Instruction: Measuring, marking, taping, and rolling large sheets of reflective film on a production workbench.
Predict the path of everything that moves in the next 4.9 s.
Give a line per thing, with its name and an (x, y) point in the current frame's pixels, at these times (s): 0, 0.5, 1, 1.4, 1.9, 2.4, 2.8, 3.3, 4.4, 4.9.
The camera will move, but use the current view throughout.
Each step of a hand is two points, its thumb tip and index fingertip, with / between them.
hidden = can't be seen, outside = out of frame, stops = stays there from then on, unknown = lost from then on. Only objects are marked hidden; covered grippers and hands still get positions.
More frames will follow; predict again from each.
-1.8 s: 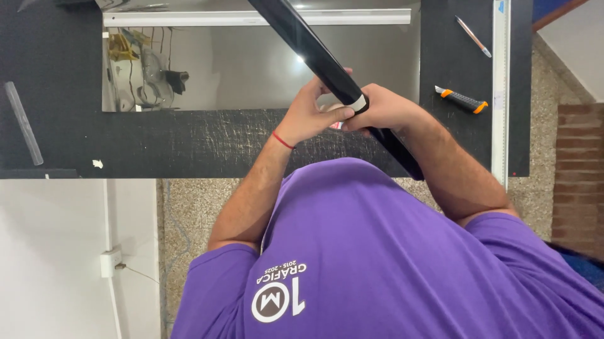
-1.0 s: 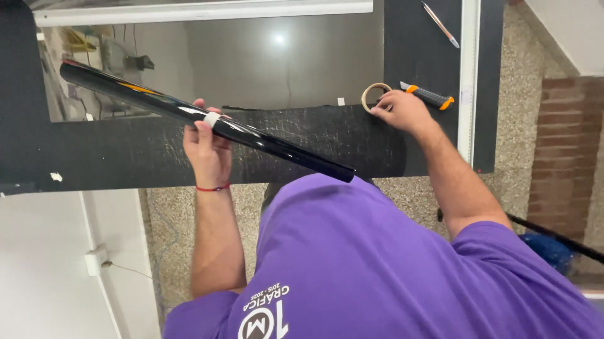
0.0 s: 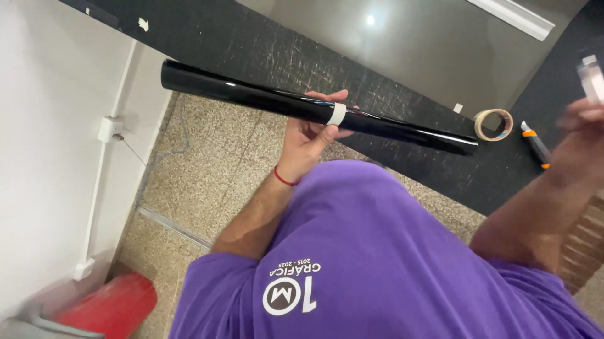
rolled black film: (323, 111) (312, 126) (334, 135) (337, 132) (338, 134) (338, 138) (339, 141) (338, 143) (344, 146) (344, 147)
orange ballpoint pen: (593, 83) (368, 176) (400, 177) (403, 172) (407, 176) (422, 178) (417, 178) (419, 178) (437, 163) (433, 166)
left hand: (338, 128)/(325, 96) (325, 145)/(317, 113) (349, 152)/(340, 121) (354, 148)/(343, 118) (355, 151)/(344, 119) (354, 154)/(345, 123) (356, 157)/(346, 125) (356, 159)/(346, 127) (359, 161)/(352, 131) (360, 164)/(353, 133)
right hand: (571, 123)/(563, 106) (334, 153)/(332, 154) (353, 146)/(363, 154) (360, 140)/(368, 147) (360, 143)/(370, 154) (369, 143)/(379, 154) (363, 148)/(374, 159) (364, 148)/(376, 158) (373, 152)/(384, 154) (370, 154)/(383, 157)

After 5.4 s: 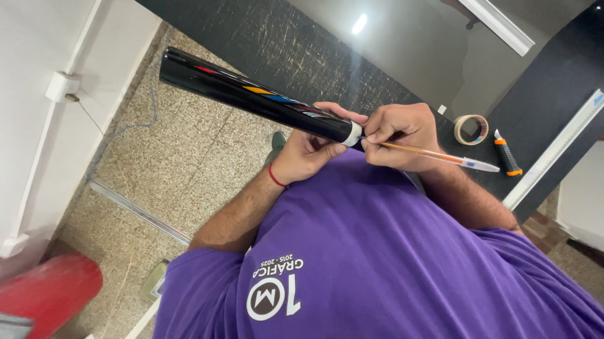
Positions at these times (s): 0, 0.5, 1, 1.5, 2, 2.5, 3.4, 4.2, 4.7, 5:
rolled black film: (333, 128) (333, 128) (334, 128) (335, 129) (335, 131) (335, 131) (336, 132) (330, 121) (369, 125) (382, 131)
orange ballpoint pen: (430, 153) (429, 157) (430, 152) (432, 153) (433, 147) (434, 148) (433, 147) (544, 107) (416, 130) (414, 127)
left hand: (347, 147)/(344, 113) (347, 148)/(345, 114) (349, 148)/(346, 114) (349, 149)/(347, 115) (351, 150)/(350, 115) (351, 150)/(350, 117) (350, 151)/(350, 116) (349, 136)/(344, 110) (378, 143)/(370, 109) (387, 149)/(386, 114)
right hand: (360, 139)/(376, 144) (359, 139)/(377, 147) (363, 137)/(379, 144) (362, 138)/(377, 144) (365, 136)/(378, 142) (364, 140)/(378, 145) (362, 139)/(377, 144) (490, 93)/(490, 90) (420, 142)/(429, 134) (504, 192)/(480, 169)

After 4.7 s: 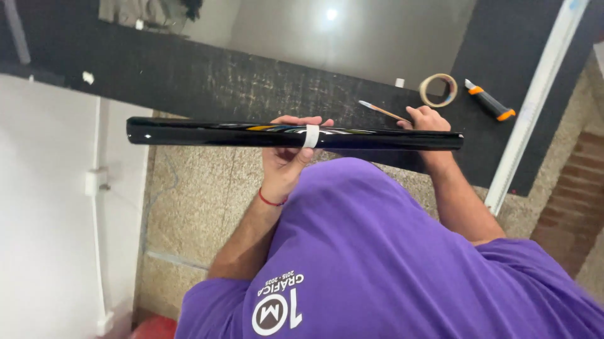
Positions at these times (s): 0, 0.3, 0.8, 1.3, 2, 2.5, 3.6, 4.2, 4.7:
rolled black film: (298, 136) (315, 135) (346, 207) outside outside outside hidden hidden hidden
left hand: (311, 149)/(296, 121) (324, 151)/(314, 119) (346, 241)/(360, 211) outside outside outside outside outside outside
right hand: (399, 121)/(406, 109) (492, 144)/(459, 128) (416, 310)/(414, 289) outside outside outside unknown

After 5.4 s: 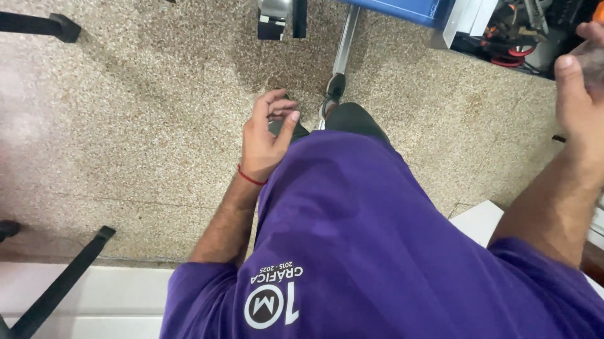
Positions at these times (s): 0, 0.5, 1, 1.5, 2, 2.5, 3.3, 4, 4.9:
left hand: (295, 114)/(284, 92) (292, 113)/(280, 91) (257, 133)/(244, 110) (145, 138)/(117, 123) (64, 205)/(43, 205) outside outside outside outside
right hand: (567, 58)/(590, 29) (509, 77)/(524, 55) (325, 124)/(323, 73) (208, 61)/(219, 53) (40, 122)/(36, 114) outside outside outside outside

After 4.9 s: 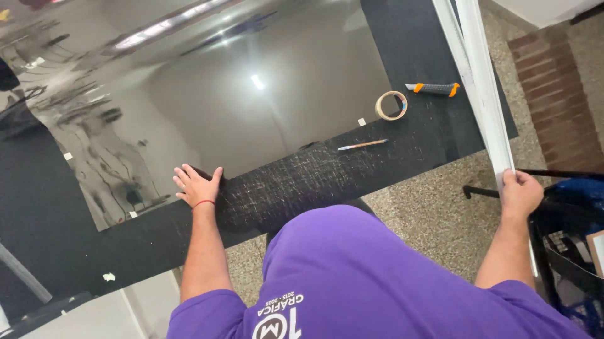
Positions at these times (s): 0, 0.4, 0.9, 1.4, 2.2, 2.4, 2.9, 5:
long white straightedge bar: (486, 94) (480, 101) (472, 95) (487, 115) (498, 114) stops
large reflective film sheet: (208, 89) (208, 89) (208, 89) (207, 84) (215, 104) (223, 106) (223, 116) hidden
left hand: (220, 169)/(183, 166) (215, 171)/(177, 167) (272, 163)/(254, 146) (247, 160)/(250, 143) (260, 158)/(253, 152) stops
right hand: (508, 168)/(511, 169) (507, 179)/(510, 180) (495, 172)/(498, 170) (514, 161)/(519, 159) (485, 143)/(495, 133) (394, 134)/(396, 115) (346, 152)/(347, 127) unknown

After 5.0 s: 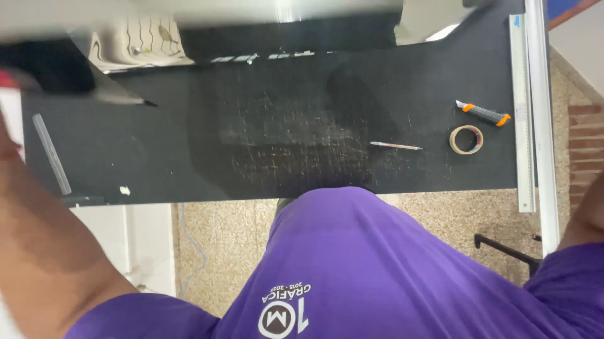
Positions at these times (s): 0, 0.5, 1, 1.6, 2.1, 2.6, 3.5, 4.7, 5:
long white straightedge bar: (542, 113) (542, 113) (542, 113) (542, 113) (563, 191) outside (348, 144) (337, 156) (337, 156)
large reflective film sheet: hidden (282, 107) (290, 115) (292, 130) (289, 106) (305, 113) stops

